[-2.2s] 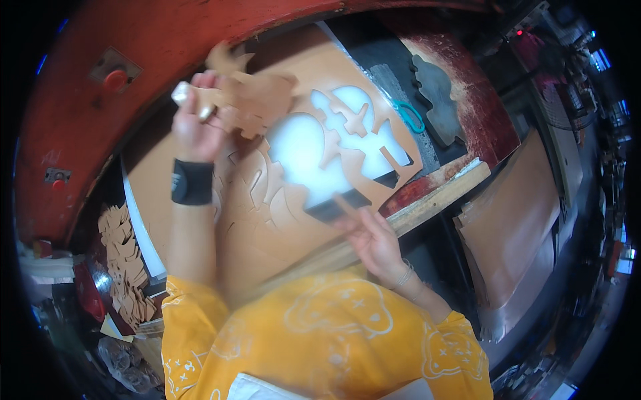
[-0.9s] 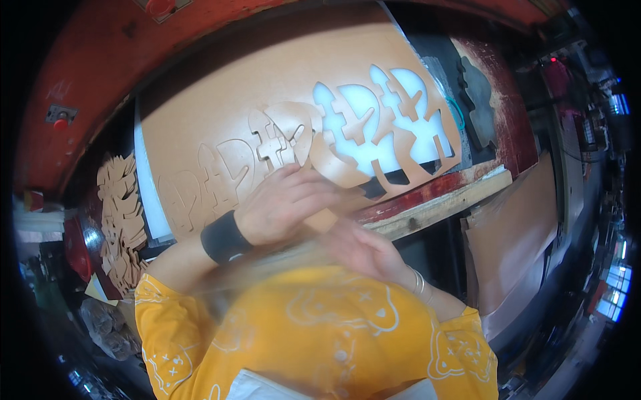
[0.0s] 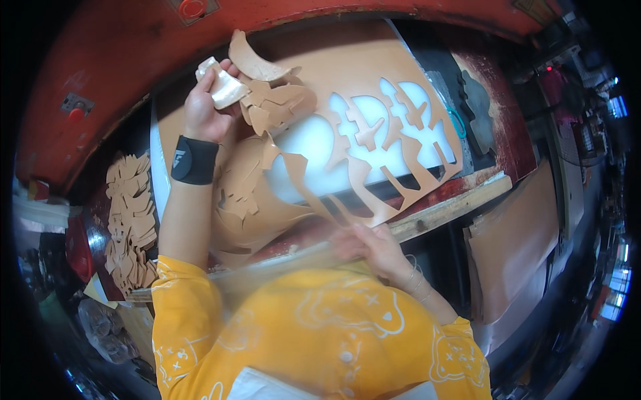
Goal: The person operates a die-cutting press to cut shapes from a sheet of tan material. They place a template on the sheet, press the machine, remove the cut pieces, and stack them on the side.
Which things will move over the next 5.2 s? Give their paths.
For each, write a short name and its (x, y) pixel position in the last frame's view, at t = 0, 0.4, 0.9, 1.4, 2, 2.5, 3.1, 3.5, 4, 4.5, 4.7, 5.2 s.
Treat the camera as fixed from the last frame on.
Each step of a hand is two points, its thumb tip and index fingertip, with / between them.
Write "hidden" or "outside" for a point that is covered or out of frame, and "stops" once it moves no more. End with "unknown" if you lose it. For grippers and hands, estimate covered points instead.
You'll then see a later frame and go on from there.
bunch of tan cut pieces: (258, 92) (260, 110) (226, 93) (230, 87) (157, 60) (279, 219) (176, 124) (197, 133) (123, 123) (224, 231) (225, 233) (149, 181)
large tan sheet with cut-outs: (311, 130) (295, 129) (300, 124) (299, 120) (295, 135) (280, 143) (302, 140) (283, 138) (283, 139) (263, 146) (267, 145) (293, 135)
left hand: (208, 71)/(226, 62) (211, 97)/(238, 85) (167, 87)/(179, 74) (174, 82)/(190, 67) (151, 81)/(177, 64) (284, 255)/(287, 232) (133, 111)/(154, 95) (154, 133)/(170, 119) (70, 114)/(81, 97) (234, 268)/(231, 252) (245, 285)/(238, 258) (116, 170)/(130, 159)
right hand: (355, 223)/(338, 234) (282, 145)/(302, 128) (330, 158)/(327, 153) (252, 134)/(260, 125) (335, 196)/(338, 168) (312, 234)/(292, 233) (314, 239)/(320, 221) (232, 158)/(246, 129) (292, 231)/(293, 215) (260, 270)/(247, 254) (263, 260)/(248, 247) (280, 269)/(284, 258)

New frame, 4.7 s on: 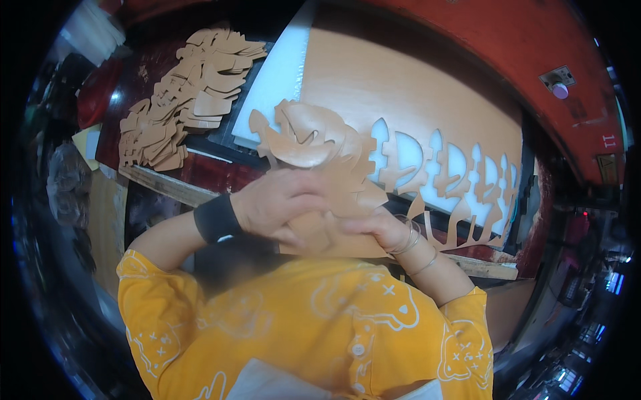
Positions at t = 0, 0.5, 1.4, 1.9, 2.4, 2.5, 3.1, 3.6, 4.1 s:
bunch of tan cut pieces: (320, 175) (290, 69) (238, 19) (251, 122) (228, 137) (222, 145) (214, 149) (235, 104) (265, 104)
left hand: (305, 238)/(323, 208) (262, 27)/(287, 31) outside (167, 63)/(187, 81) (145, 110)/(160, 123) (138, 110)/(152, 125) (150, 96)/(154, 102) (176, 70)/(202, 71) (217, 97)/(239, 93)
right hand: (346, 224)/(327, 201) (332, 238)/(335, 229) (325, 185)/(320, 174) (310, 134)/(280, 46) (274, 145)/(263, 56) (270, 149)/(262, 58) (262, 193)/(257, 67) (286, 183)/(329, 63) (311, 119)/(341, 60)

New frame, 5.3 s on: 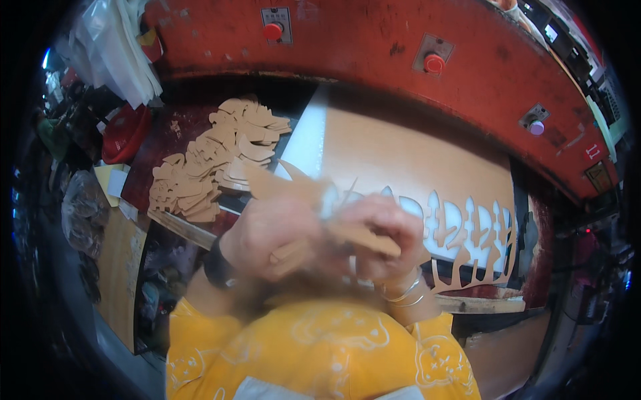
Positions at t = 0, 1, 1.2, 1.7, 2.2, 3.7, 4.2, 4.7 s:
bunch of tan cut pieces: (316, 225) (313, 217) (310, 195) (273, 182) (201, 123) (230, 147) (239, 146) hidden
large tan sheet with cut-outs: (416, 185) (416, 185) (416, 185) (416, 185) (416, 185) (419, 187) (418, 190) (418, 199)
left hand: (325, 260)/(319, 239) (288, 194)/(301, 198) (294, 174)/(305, 156) (257, 158)/(259, 143) (185, 112)/(187, 104) (219, 126)/(220, 121) (222, 146)/(217, 136) (263, 212)/(259, 184)
right hand: (339, 243)/(348, 219) (343, 200)/(362, 179) (325, 183)/(341, 158) (322, 186)/(329, 133) (392, 195)/(389, 177) (492, 286)/(495, 280) (497, 283)/(496, 285) (503, 284)/(507, 293)

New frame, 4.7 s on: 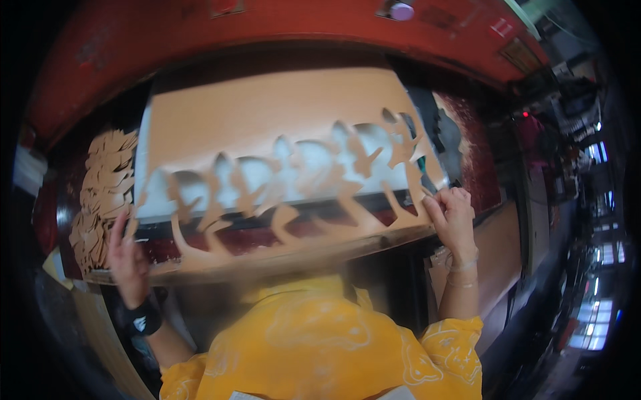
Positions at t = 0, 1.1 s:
large tan sheet with cut-outs: (280, 145) (263, 145)
left hand: (131, 235)/(123, 210) (135, 199)/(131, 181)
right hand: (426, 203)/(435, 210) (429, 173)/(440, 141)

